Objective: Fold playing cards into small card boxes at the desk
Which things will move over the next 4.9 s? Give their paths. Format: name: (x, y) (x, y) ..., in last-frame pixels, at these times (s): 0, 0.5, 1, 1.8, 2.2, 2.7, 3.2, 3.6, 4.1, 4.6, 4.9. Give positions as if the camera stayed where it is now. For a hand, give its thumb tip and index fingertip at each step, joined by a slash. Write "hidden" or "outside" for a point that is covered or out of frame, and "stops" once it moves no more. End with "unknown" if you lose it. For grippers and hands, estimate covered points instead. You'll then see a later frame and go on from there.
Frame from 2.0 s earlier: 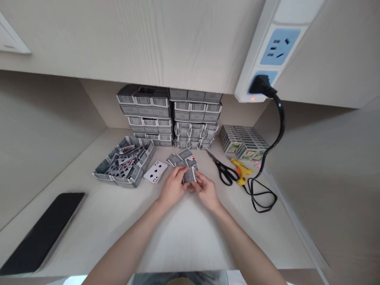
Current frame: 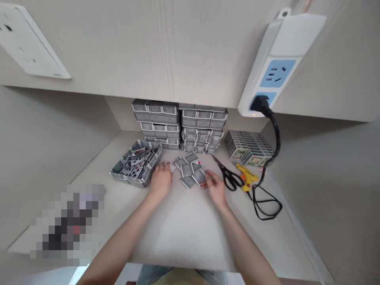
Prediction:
three of spades card: (170, 168) (170, 170) (174, 167) (197, 180) (197, 181) (197, 180) (197, 181) (200, 179) (201, 179) (202, 176) (202, 176)
two of spades card: hidden hidden hidden (170, 170) (170, 171) (171, 169) (190, 177) (192, 178) stops
left hand: (170, 174)/(169, 165) (171, 178)/(171, 169) (175, 176)/(176, 167) (171, 176)/(166, 165) (171, 177)/(166, 165) (172, 174)/(168, 165) (190, 186)/(189, 177) (191, 187)/(194, 176) (187, 183)/(185, 177) (173, 172)/(171, 167) (164, 172)/(162, 162)
right hand: (206, 176)/(206, 171) (205, 178)/(204, 174) (201, 180)/(199, 179) (199, 180)/(198, 181) (199, 181)/(199, 182) (201, 179)/(200, 179) (197, 184)/(194, 178) (198, 183)/(195, 178) stops

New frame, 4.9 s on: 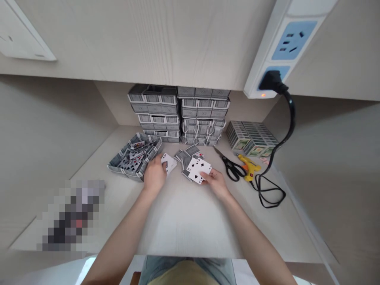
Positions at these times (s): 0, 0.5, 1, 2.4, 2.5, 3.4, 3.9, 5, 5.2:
three of spades card: (204, 167) (200, 172) (200, 173) (197, 177) stops
two of spades card: (196, 170) (194, 176) (194, 176) (193, 177) (193, 178) (195, 178) (195, 177) (193, 179) (192, 181)
left hand: (165, 164)/(163, 155) (190, 175)/(190, 172) (188, 173)/(187, 177) (189, 174)/(188, 176) (189, 175)/(189, 175) (189, 174)/(188, 182) (192, 175)/(193, 177) (190, 173)/(189, 181) (188, 172)/(187, 184)
right hand: (201, 173)/(200, 170) (198, 178)/(195, 174) (199, 176)/(197, 176) (198, 177)/(196, 176) (198, 177)/(196, 176) (199, 177)/(197, 176) (198, 178)/(198, 179) (196, 179)/(196, 179) (195, 180)/(195, 180)

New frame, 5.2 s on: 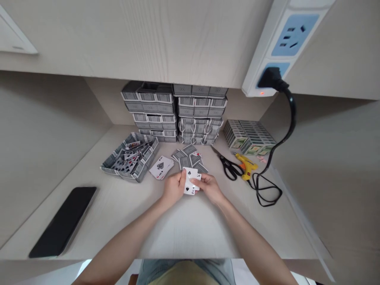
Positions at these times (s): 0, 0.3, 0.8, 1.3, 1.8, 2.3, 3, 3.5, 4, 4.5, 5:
three of spades card: (197, 178) (195, 175) (197, 173) (196, 177) (195, 176) (193, 173) (190, 173) (200, 177) hidden hidden hidden
left hand: (185, 173)/(184, 185) (185, 172)/(183, 181) (193, 179)/(191, 183) (192, 178)/(191, 181) (187, 177)/(188, 180) (184, 174)/(186, 179) (181, 172)/(183, 180) (186, 173)/(189, 178) (188, 175)/(190, 180) (185, 174)/(188, 170) (186, 173)/(184, 168)
right hand: (192, 181)/(192, 181) (196, 178)/(192, 178) (196, 177)/(193, 181) (198, 174)/(195, 173) (196, 174)/(193, 177) (194, 175)/(189, 178) (192, 180)/(189, 185) (201, 169)/(192, 174) (196, 175)/(194, 184) (198, 174)/(193, 171) (198, 173)/(196, 164)

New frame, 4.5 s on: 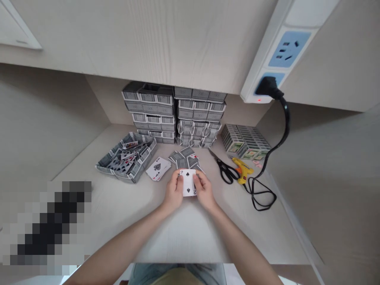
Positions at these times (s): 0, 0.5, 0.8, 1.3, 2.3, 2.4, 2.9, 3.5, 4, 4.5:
two of spades card: (188, 183) (189, 180) (190, 181) (188, 183) (188, 184) (188, 185) (188, 186) (185, 189) stops
left hand: (182, 176)/(185, 172) (183, 174)/(181, 170) (185, 175)/(183, 171) (183, 175)/(184, 175) (183, 177)/(185, 177) (182, 177)/(184, 177) (181, 178)/(183, 178) (178, 179)/(182, 181) (180, 179)/(184, 182) (189, 179)/(184, 185)
right hand: (195, 176)/(190, 173) (195, 175)/(194, 166) (196, 175)/(194, 172) (195, 176)/(193, 176) (194, 177)/(192, 176) (194, 178)/(192, 176) (194, 178)/(192, 178) (196, 178)/(191, 178) (190, 180)/(193, 190) (190, 180)/(194, 191)

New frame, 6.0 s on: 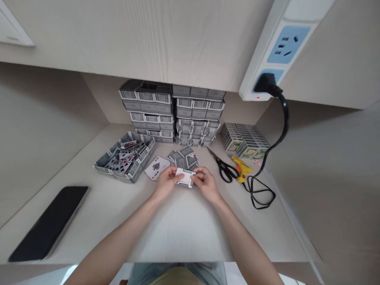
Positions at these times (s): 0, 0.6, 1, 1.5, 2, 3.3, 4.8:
two of spades card: (184, 177) (182, 187) (187, 178) (184, 179) (184, 182) (185, 189) (185, 188)
left hand: (185, 176)/(181, 173) (185, 176)/(186, 176) (181, 171)/(184, 174) (181, 175)/(182, 175) (180, 176)/(181, 176) (182, 180)/(185, 182) (184, 175)/(187, 181)
right hand: (191, 177)/(193, 173) (185, 180)/(186, 184) (193, 175)/(194, 178) (189, 177)/(189, 177) (189, 178)/(190, 177) (189, 179)/(183, 190) (186, 183)/(179, 184)

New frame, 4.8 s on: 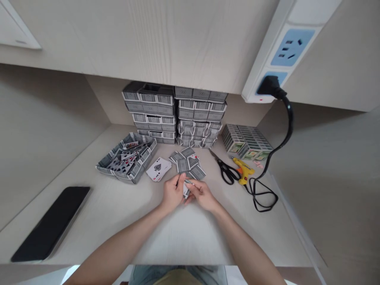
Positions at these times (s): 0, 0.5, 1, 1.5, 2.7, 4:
two of spades card: (186, 189) (188, 187) (189, 179) (188, 179) (183, 168) (186, 180)
left hand: (185, 177)/(188, 182) (189, 179)/(191, 181) (185, 176)/(185, 177) (182, 177)/(183, 168) (177, 170)/(177, 165) (186, 188)/(187, 186)
right hand: (187, 184)/(180, 185) (189, 181)/(183, 185) (188, 181)/(189, 181) (191, 178)/(189, 179) (203, 171)/(197, 169) (194, 178)/(191, 171)

